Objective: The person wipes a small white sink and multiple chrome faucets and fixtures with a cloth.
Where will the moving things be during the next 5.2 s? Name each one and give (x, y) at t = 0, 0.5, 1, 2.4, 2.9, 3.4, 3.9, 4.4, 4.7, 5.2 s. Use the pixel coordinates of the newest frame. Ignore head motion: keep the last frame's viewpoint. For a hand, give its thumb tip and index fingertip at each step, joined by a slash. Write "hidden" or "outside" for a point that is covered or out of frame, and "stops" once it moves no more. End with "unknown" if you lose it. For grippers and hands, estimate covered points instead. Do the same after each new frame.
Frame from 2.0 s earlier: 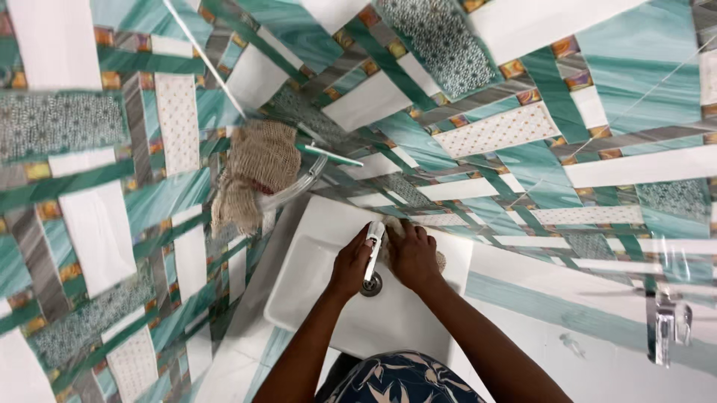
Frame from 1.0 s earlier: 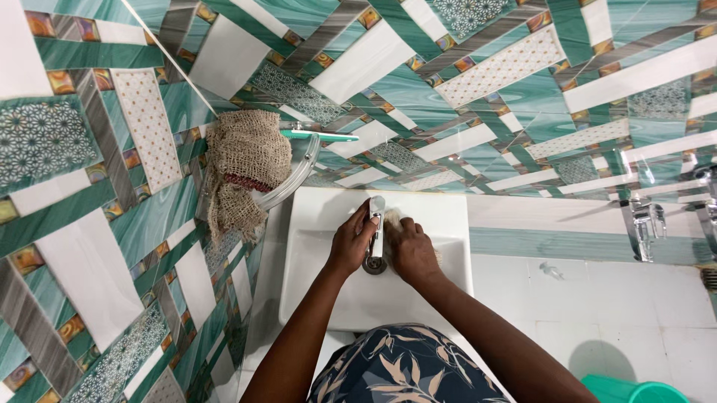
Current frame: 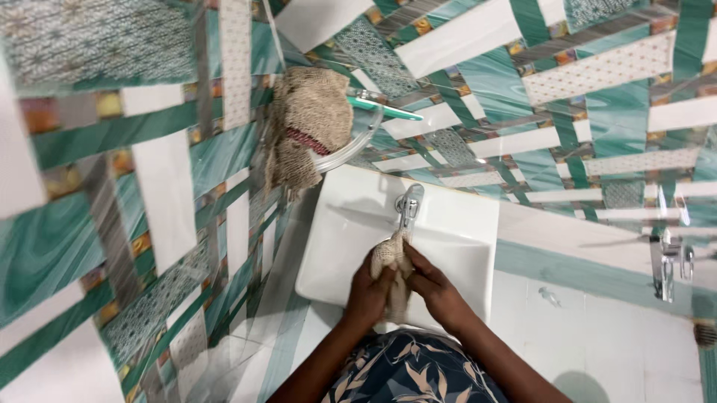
small beige mesh cloth: (391, 269) (380, 201) (384, 196) (383, 194) (377, 217) (387, 214) (386, 216) (402, 195) (405, 195) (403, 212)
left hand: (393, 264)/(390, 246) (375, 227)/(382, 201) (379, 217)/(386, 197) (375, 214)/(384, 196) (381, 212)/(377, 192) (387, 213)/(388, 191) (382, 212)/(391, 191) (397, 209)/(405, 188) (399, 208)/(407, 189) (398, 231)/(402, 195)
right hand: (407, 275)/(403, 244) (419, 309)/(412, 295) (408, 301)/(409, 292) (416, 292)/(419, 293) (414, 291)/(416, 293) stops

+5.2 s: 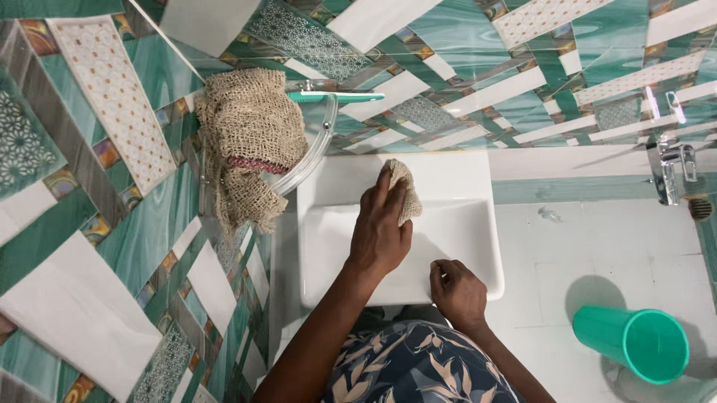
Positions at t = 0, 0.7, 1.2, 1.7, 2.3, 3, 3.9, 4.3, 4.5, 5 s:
small beige mesh cloth: (404, 194) (403, 224) (403, 225) (401, 231) (387, 253) (431, 252) (402, 202) (396, 225) (398, 254) (519, 295)
left hand: (405, 216)/(399, 176) (401, 247)/(397, 209) (403, 240)/(394, 203) (400, 237)/(390, 201) (380, 231)/(380, 215) (427, 268)/(433, 230) (390, 214)/(386, 205) (389, 213)/(383, 207) (388, 212)/(382, 210) (380, 217)/(361, 202)
right hand: (435, 267)/(436, 269) (435, 269)/(435, 270) (435, 269)/(435, 271) (434, 271)/(435, 272) (434, 274)/(435, 276) (447, 252)/(430, 243) (398, 192)/(403, 174) (390, 202)/(395, 198) (395, 222)/(398, 210) (548, 290)/(515, 273)

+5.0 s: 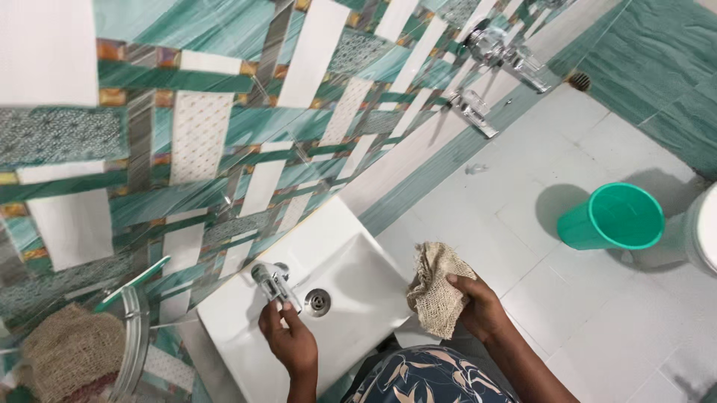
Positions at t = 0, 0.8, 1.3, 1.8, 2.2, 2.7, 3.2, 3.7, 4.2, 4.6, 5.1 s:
small beige mesh cloth: (438, 289) (413, 186) (353, 153) (344, 157) (380, 124) (378, 112) (393, 100) (407, 102) (396, 110) (401, 115) (409, 113)
left hand: (290, 303)/(273, 299) (353, 214)/(341, 193) (357, 186)/(332, 170) (368, 182)/(342, 165) (386, 156)/(357, 148) (393, 134)/(364, 127) (398, 123)/(370, 114) (399, 116)/(368, 107) stops
right hand: (450, 273)/(431, 268) (416, 186)/(413, 161) (361, 167)/(341, 148) (370, 171)/(342, 160) (399, 136)/(367, 126) (411, 123)/(375, 109) (424, 112)/(386, 98) (423, 111)/(390, 92) (418, 114)/(387, 95) (418, 118)/(390, 100) (421, 123)/(396, 104)

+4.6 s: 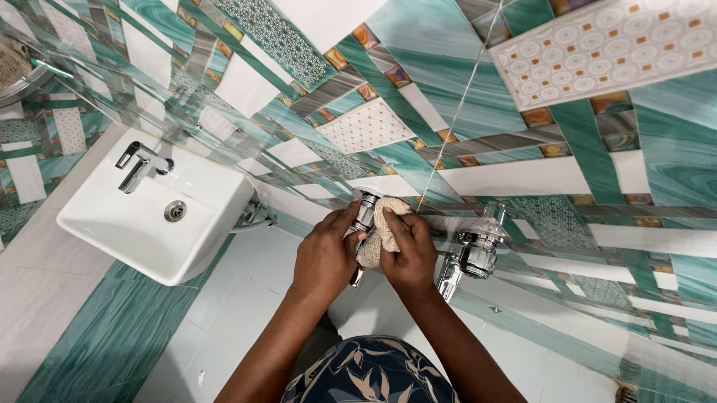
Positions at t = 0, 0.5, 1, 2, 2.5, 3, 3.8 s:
small beige mesh cloth: (383, 229) (388, 236) (390, 231) (384, 222) (382, 230) (383, 250) (341, 208)
left hand: (361, 235)/(357, 201) (364, 237)/(360, 202) (366, 235)/(362, 201) (367, 236)/(362, 202) (365, 237)/(360, 201) (364, 240)/(359, 206) (321, 228)/(323, 193)
right hand: (391, 246)/(389, 214) (388, 251)/(387, 220) (390, 246)/(396, 215) (393, 249)/(387, 212) (391, 254)/(380, 211) (393, 263)/(388, 220) (343, 227)/(339, 195)

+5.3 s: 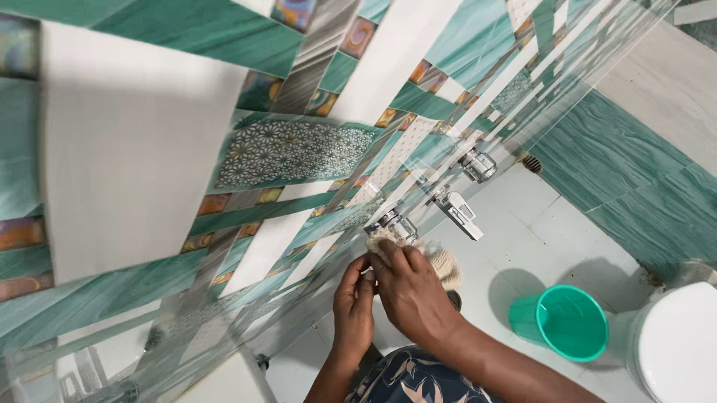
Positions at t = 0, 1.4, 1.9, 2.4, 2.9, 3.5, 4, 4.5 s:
small beige mesh cloth: (412, 257) (411, 215) (411, 216) (405, 215) (399, 223) (467, 241) (406, 296) (406, 301)
left hand: (369, 275)/(372, 255) (387, 249)/(387, 222) (390, 242)/(391, 218) (388, 240)/(388, 220) (387, 246)/(388, 233) (437, 285)/(436, 255) (390, 264)/(406, 238) (371, 291)/(372, 276)
right hand: (381, 278)/(371, 245) (396, 243)/(400, 223) (400, 240)/(402, 219) (396, 242)/(397, 220) (398, 251)/(395, 233) (472, 241)/(475, 218) (412, 260)/(407, 247) (419, 270)/(407, 252)

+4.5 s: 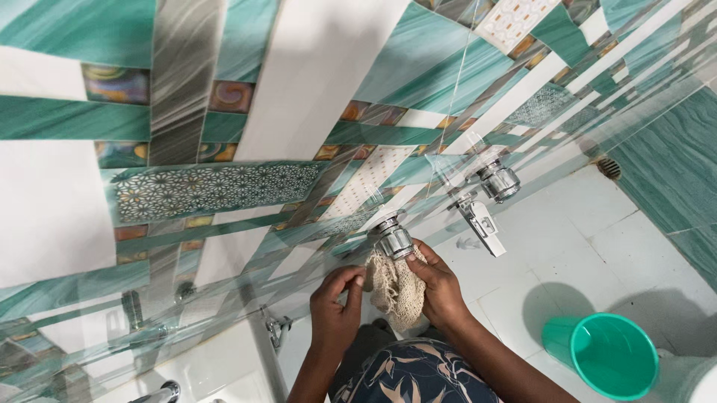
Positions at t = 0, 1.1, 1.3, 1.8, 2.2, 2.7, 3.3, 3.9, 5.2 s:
small beige mesh cloth: (395, 288) (400, 283) (415, 285) (425, 285) (406, 270) (407, 258) (410, 263) (405, 265) (481, 258)
left hand: (360, 278)/(360, 262) (392, 291)/(394, 287) (397, 297)/(399, 278) (407, 297)/(408, 270) (394, 282)/(402, 282) (392, 276)/(404, 265) (396, 271)/(412, 267) (398, 272)/(410, 264) (415, 252)/(425, 249)
right hand: (410, 257)/(399, 238) (406, 262)/(407, 246) (413, 259)/(415, 242) (437, 257)/(430, 248) (411, 265)/(403, 258) (399, 275)/(416, 235) (407, 278)/(422, 232) (403, 291)/(415, 243) (474, 263)/(489, 228)

